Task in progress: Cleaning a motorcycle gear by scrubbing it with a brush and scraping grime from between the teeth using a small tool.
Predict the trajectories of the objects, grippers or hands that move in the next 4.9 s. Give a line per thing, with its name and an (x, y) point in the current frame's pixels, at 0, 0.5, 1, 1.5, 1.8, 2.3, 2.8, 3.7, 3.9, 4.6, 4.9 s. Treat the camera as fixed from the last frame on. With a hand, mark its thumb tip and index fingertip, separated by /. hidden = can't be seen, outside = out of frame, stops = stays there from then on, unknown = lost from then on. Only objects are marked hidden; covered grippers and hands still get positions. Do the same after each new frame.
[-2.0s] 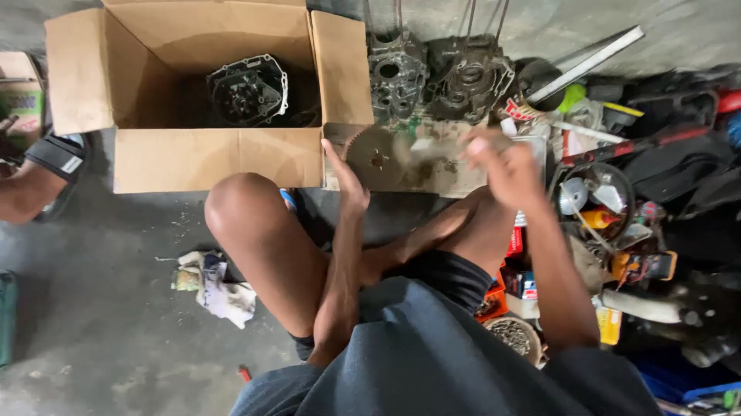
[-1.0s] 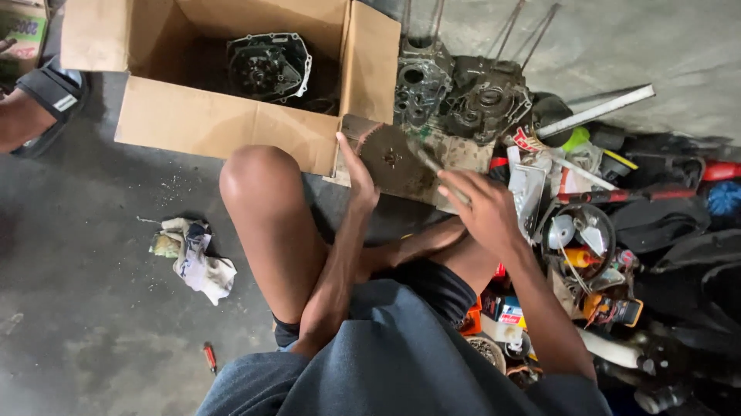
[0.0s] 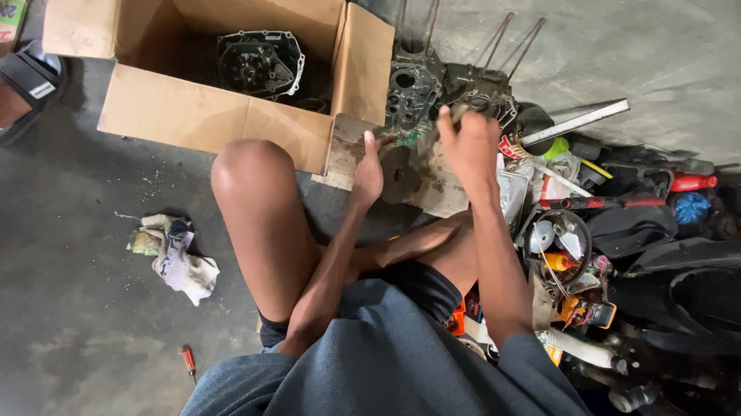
round toothed metal gear: (398, 174) (380, 161) (375, 152) (368, 154) (377, 148) (391, 148) (408, 167) (381, 160) (387, 162) (395, 175) (397, 169)
flat paintbrush: (440, 129) (391, 143) (396, 199) (433, 197) (447, 181) (443, 162) (451, 140) (445, 192) (443, 183) (451, 130) (463, 120)
left hand: (369, 123)/(386, 131) (338, 115)/(361, 127) (323, 126)/(352, 128) (314, 121)/(344, 120) (330, 124)/(348, 116) (342, 135)/(380, 113) (381, 124)/(402, 119) (329, 152)/(365, 124) (332, 150)/(373, 126) (353, 142)/(394, 135) (356, 137)/(395, 131)
right hand: (433, 111)/(442, 135) (390, 158)/(383, 145) (410, 214)/(398, 205) (439, 200)/(430, 188) (462, 179)/(463, 179) (460, 148)/(446, 168) (472, 118)/(463, 141) (458, 181)/(445, 198) (460, 172)/(446, 187) (464, 116)/(455, 131) (482, 121)/(470, 116)

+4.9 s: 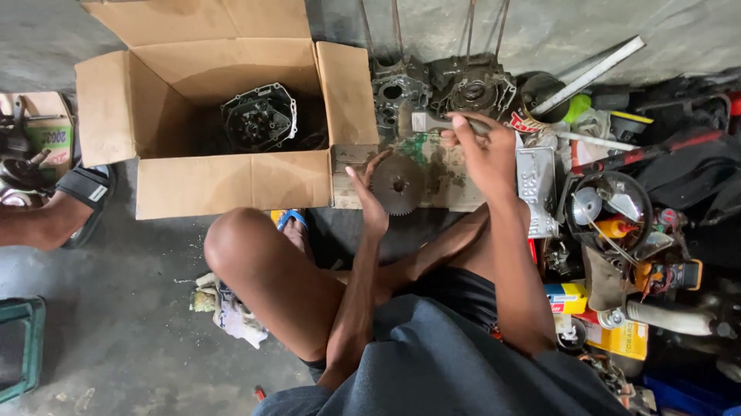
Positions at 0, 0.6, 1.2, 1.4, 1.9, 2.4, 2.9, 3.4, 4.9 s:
round toothed metal gear: (397, 185) (378, 173) (386, 180) (396, 185) (396, 190) (390, 185) (394, 190) (393, 181) (390, 182)
flat paintbrush: (440, 124) (439, 174) (437, 157) (443, 141) (398, 155) (422, 179) (437, 189) (435, 199) (426, 198)
left hand: (346, 167)/(387, 147) (325, 185)/(351, 147) (337, 179)/(368, 147) (349, 173)/(382, 146) (354, 160)/(371, 156) (334, 169)/(374, 147) (342, 171)/(377, 154) (340, 149)/(365, 143) (336, 152)/(364, 146)
right hand: (459, 120)/(448, 117) (458, 160)/(448, 173) (452, 131)/(448, 154) (449, 115)/(445, 137) (397, 156)/(395, 149) (448, 171)/(431, 174) (459, 185)/(445, 190) (460, 215)/(456, 204) (446, 207)/(443, 198)

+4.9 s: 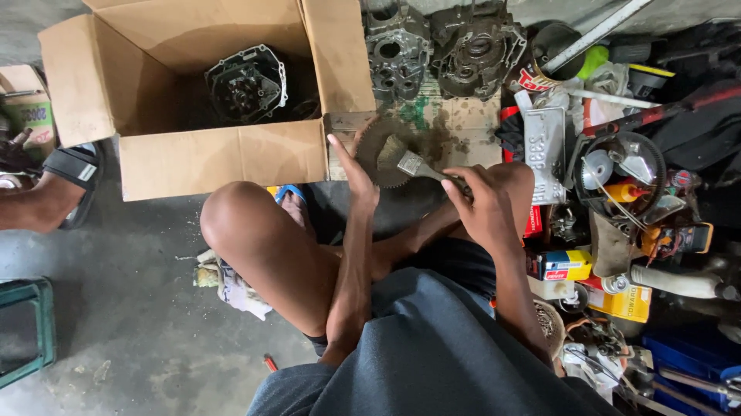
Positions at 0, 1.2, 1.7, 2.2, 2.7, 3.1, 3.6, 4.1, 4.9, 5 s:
flat paintbrush: (425, 171) (443, 164) (429, 171) (437, 163) (465, 150) (437, 168) (435, 164) (446, 167) (428, 166) (429, 167)
left hand: (326, 123)/(359, 115) (327, 117)/(349, 125) (332, 142)/(380, 126) (327, 116)/(362, 118) (326, 121)/(359, 117) (323, 123)/(358, 117) (327, 120)/(360, 113) (326, 115)/(357, 107) (331, 123)/(367, 112) (329, 131)/(375, 112)
right hand: (446, 181)/(443, 171) (476, 171)/(468, 166) (454, 186)/(448, 175) (458, 175)/(449, 167) (489, 161)/(480, 152) (463, 176)/(454, 168) (463, 172)/(451, 165) (482, 166)/(467, 168) (462, 161)/(449, 162) (462, 163)/(447, 164)

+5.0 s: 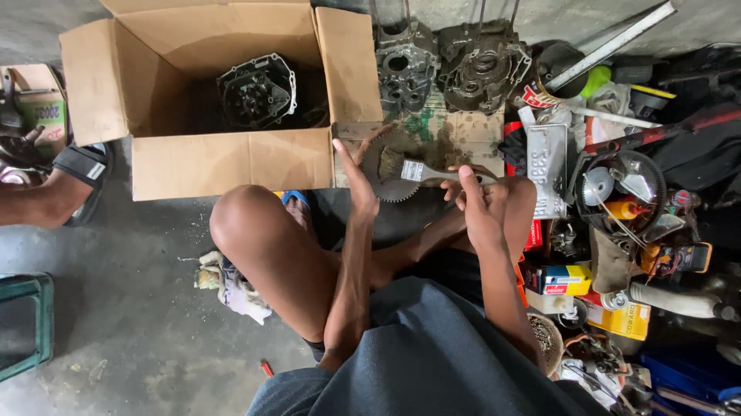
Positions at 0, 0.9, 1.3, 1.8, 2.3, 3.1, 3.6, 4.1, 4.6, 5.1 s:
flat paintbrush: (432, 173) (466, 166) (441, 162) (422, 173) (447, 162) (451, 180) (448, 164) (455, 154) (431, 146) (453, 134)
left hand: (334, 135)/(380, 118) (336, 127)/(368, 119) (336, 134)/(365, 129) (318, 121)/(357, 126) (342, 121)/(372, 121) (336, 123)/(367, 130) (343, 139)/(391, 128) (335, 137)/(365, 128) (340, 130)/(377, 116) (326, 137)/(378, 122)
right hand: (465, 171)/(450, 171) (477, 171)/(473, 165) (448, 189)/(453, 168) (433, 203)/(434, 170) (495, 157)/(473, 157) (505, 170)/(475, 173) (486, 154)/(471, 159) (493, 139)/(475, 158) (474, 135)/(457, 137) (501, 119)/(482, 122)

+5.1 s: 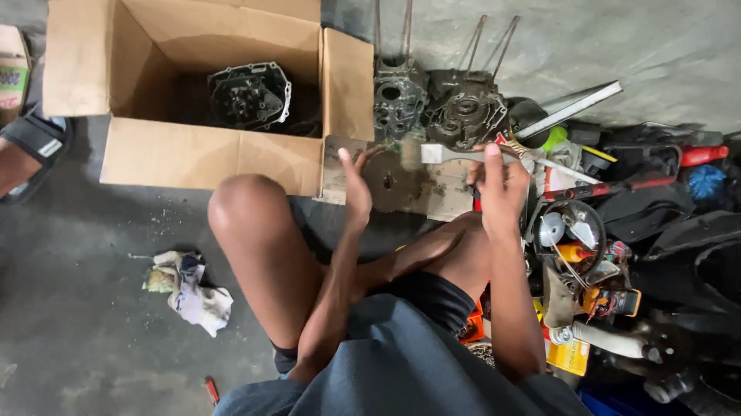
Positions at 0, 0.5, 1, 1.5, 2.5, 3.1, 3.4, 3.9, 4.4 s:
round toothed metal gear: (387, 181) (388, 183) (381, 175) (373, 168) (372, 165) (386, 170) (389, 172) (385, 169) (382, 166)
flat paintbrush: (450, 155) (426, 138) (463, 148) (437, 176) (450, 160) (430, 167) (425, 168) (442, 168) (406, 191)
left hand: (340, 138)/(382, 136) (345, 140)/(376, 143) (326, 143)/(361, 143) (322, 151)/(356, 136) (313, 127)/(339, 139) (335, 142)/(357, 139) (338, 125)/(364, 129) (331, 130)/(360, 130) (332, 152)/(359, 138)
right hand: (494, 147)/(476, 148) (465, 119)/(447, 126) (501, 132)/(484, 140) (476, 159)/(460, 162) (483, 156)/(471, 155) (471, 152)/(456, 155) (462, 159)/(447, 162) (480, 164)/(464, 168) (419, 219)/(406, 203)

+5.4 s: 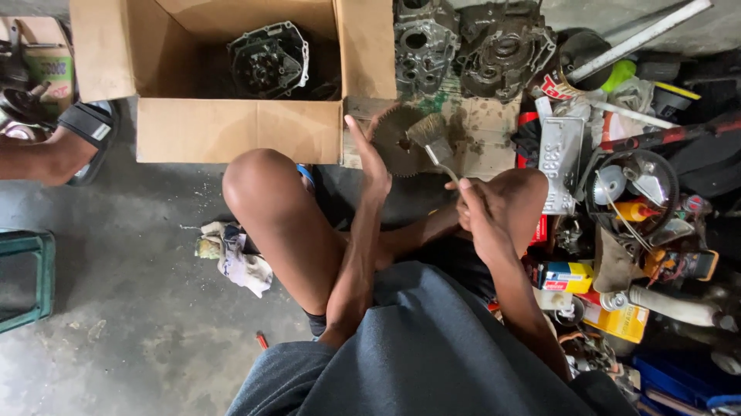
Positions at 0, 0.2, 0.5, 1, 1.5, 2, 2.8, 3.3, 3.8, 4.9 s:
flat paintbrush: (446, 165) (452, 165) (465, 155) (453, 164) (453, 154) (461, 149) (446, 159) stops
left hand: (345, 106)/(376, 104) (347, 105)/(380, 103) (359, 123)/(402, 111) (349, 103)/(372, 107) (346, 105)/(378, 104) (355, 124)/(391, 110) (356, 98)/(382, 110) (356, 126)/(410, 115) (339, 105)/(370, 110) (329, 105)/(373, 100)
right hand: (463, 182)/(448, 184) (471, 180)/(454, 186) (484, 170)/(465, 173) (469, 181)/(449, 179) (492, 162)/(483, 166) (503, 142)/(484, 145) (479, 150)/(468, 141) (481, 151)/(468, 167) (473, 171)/(466, 161) (473, 175)/(464, 164)

